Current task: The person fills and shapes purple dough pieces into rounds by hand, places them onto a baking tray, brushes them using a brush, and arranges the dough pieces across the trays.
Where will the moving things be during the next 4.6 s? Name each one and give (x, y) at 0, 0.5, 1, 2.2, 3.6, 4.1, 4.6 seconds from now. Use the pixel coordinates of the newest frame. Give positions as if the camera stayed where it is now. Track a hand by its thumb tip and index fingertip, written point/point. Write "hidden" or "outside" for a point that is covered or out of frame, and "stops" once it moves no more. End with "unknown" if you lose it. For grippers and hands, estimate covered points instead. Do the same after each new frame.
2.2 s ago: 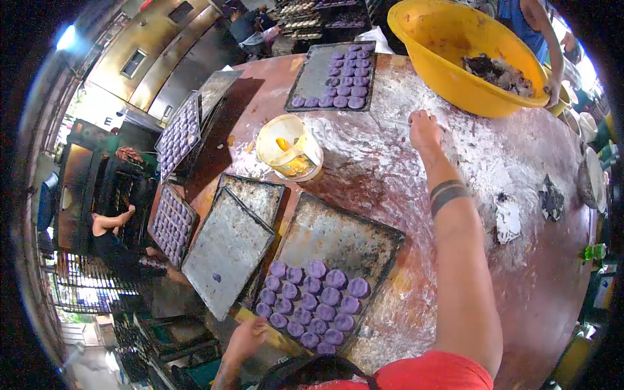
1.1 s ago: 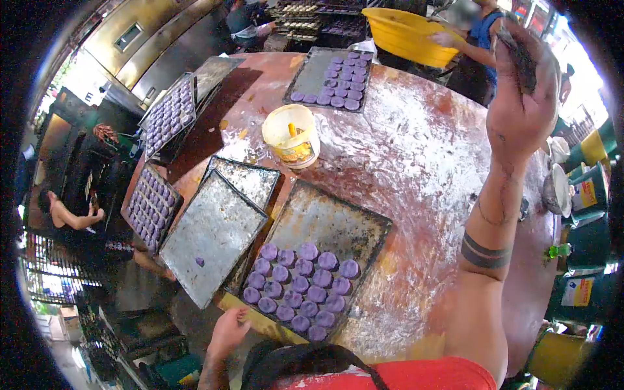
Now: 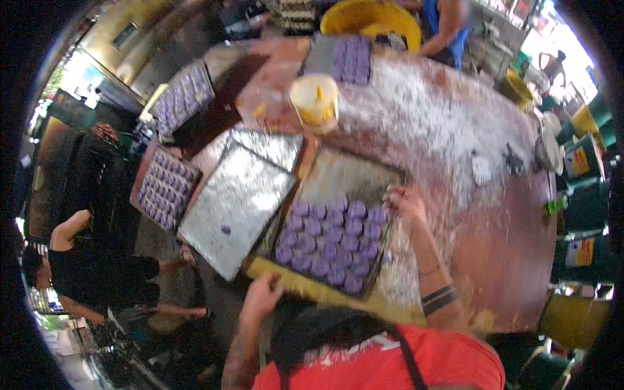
empty silver baking tray: (237, 208) (237, 208) (237, 208) (237, 208) (237, 208) (237, 198) (249, 193)
dark dough scrap: (392, 198) (392, 256) (423, 280) hidden hidden hidden hidden
small purple dough scrap: (225, 229) (225, 229) (226, 230) (302, 223) hidden hidden hidden
purple dough round: (339, 203) (339, 203) (339, 203) (323, 215) (322, 196) stops
left hand: (282, 284)/(277, 275) (238, 240)/(236, 233) (225, 232)/(225, 227) (302, 225)/(305, 213) (222, 257)/(216, 246) (226, 259)/(226, 253) (244, 253)/(240, 243)
right hand: (391, 194)/(390, 189) (398, 261)/(401, 253) (430, 276)/(429, 268) (311, 227)/(315, 217) (317, 202)/(322, 186) (354, 217)/(355, 218) (341, 235)/(341, 235)

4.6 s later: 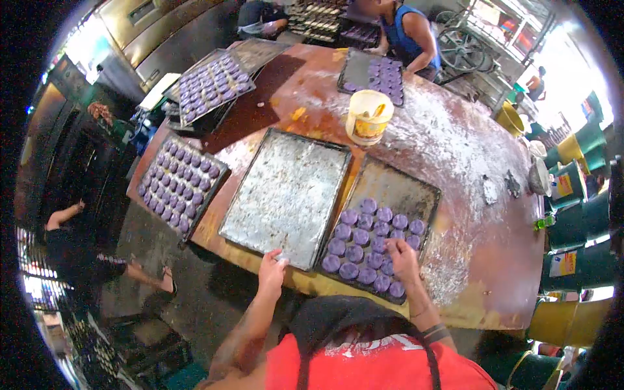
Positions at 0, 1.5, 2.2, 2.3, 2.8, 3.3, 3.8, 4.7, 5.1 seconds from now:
yellow-handled pastry brush: (378, 111) (378, 111) (367, 118) (370, 119) (361, 126) (412, 110) (428, 262) (364, 270) (334, 252)
left hand: (287, 261)/(279, 251) (322, 212)/(323, 207) (367, 137)/(361, 125) (368, 144)/(362, 129) (369, 146)/(363, 135) (370, 138)/(365, 121) (288, 228)/(288, 219) (276, 251)/(277, 243) (261, 257)/(263, 249)
right hand: (391, 243)/(388, 244) (406, 217)/(406, 213) (380, 111)/(380, 111) (373, 107)/(373, 106) (363, 133)/(364, 128) (411, 104)/(410, 105) (426, 259)/(426, 261) (365, 271)/(367, 271) (331, 254)/(337, 254)

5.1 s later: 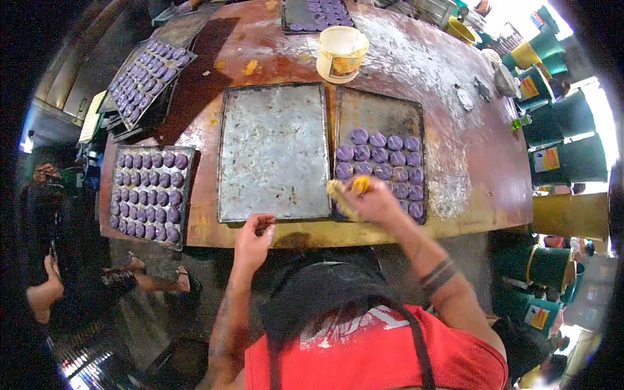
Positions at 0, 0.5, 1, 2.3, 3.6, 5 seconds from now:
yellow-handled pastry brush: (349, 192) (376, 141) (388, 138) (404, 171) (316, 129) (316, 129)
baking tray half filled with purple rounds: (316, 13) (316, 13) (316, 13) (316, 13) (316, 13) (434, 36)
purple dough round: (295, 26) (295, 26) (295, 26) (295, 26) (295, 26) (440, 66)
left hand: (272, 228)/(270, 219) (267, 243)/(264, 235) (272, 237)/(270, 227) (311, 224)/(307, 216) (336, 129)/(330, 123) (358, 216)/(350, 206)
right hand: (346, 196)/(351, 193) (379, 132)/(385, 140) (390, 138)/(394, 140) (404, 174)/(404, 166) (374, 73)/(372, 70) (459, 74)/(456, 73)

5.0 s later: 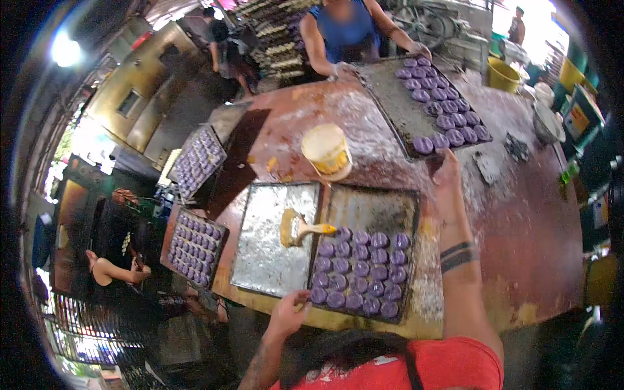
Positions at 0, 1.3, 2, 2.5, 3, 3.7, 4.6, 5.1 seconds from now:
baking tray half filled with purple rounds: (424, 103) (460, 264) stops
purple dough round: (423, 144) (425, 314) (422, 301) (333, 225) stops
purple dough round: (412, 84) (412, 84) (475, 237) (438, 229) (414, 225) (404, 225) stops
purple dough round: (420, 96) (420, 96) (420, 96) hidden hidden (467, 246) (407, 210) (412, 209)
purple dough round: (433, 109) (433, 109) (433, 109) (433, 109) (433, 109) (433, 109) (464, 220) (468, 271)
left hand: (309, 305)/(307, 296) (417, 313)/(424, 308) (419, 308)/(425, 299) (333, 226)/(332, 217) (325, 229)/(325, 223) (328, 240)/(327, 227) (364, 300)/(365, 291) (463, 273)/(468, 264)
right hand: (443, 149)/(440, 149) (448, 308)/(452, 301) (475, 240)/(481, 234) (438, 228)/(442, 220) (414, 223)/(419, 215) (456, 236)/(467, 226) (404, 219)/(408, 203) (506, 260)/(507, 257)

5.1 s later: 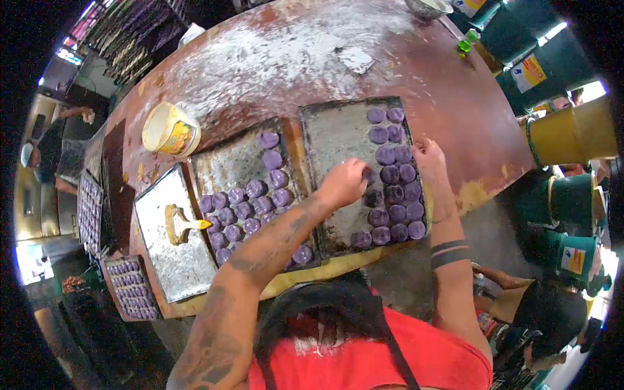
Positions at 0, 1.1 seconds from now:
purple dough round: (369, 175) (248, 168)
purple dough round: (378, 135) (247, 150)
left hand: (364, 181)/(366, 168) (248, 173)/(237, 168)
right hand: (416, 146)/(417, 142) (248, 142)/(248, 135)

